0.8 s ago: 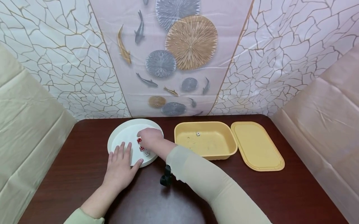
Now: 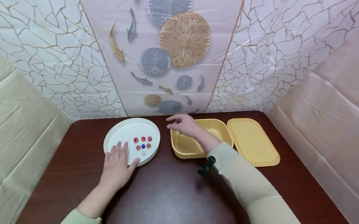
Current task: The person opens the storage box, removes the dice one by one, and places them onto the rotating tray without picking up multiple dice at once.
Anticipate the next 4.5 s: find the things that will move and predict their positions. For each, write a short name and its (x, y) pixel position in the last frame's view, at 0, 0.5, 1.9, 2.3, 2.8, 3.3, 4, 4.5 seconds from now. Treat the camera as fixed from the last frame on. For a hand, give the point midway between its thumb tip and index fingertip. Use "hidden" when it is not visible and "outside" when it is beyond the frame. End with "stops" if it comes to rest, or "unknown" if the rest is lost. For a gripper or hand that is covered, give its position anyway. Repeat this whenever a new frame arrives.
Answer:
white die with dark pips: (195, 132) (195, 132) (195, 133) (195, 133) (194, 133) (185, 125) (151, 123) (148, 131)
right hand: (170, 124) (197, 126) (197, 133) (197, 133) (197, 132) (187, 126) (154, 124) (152, 130)

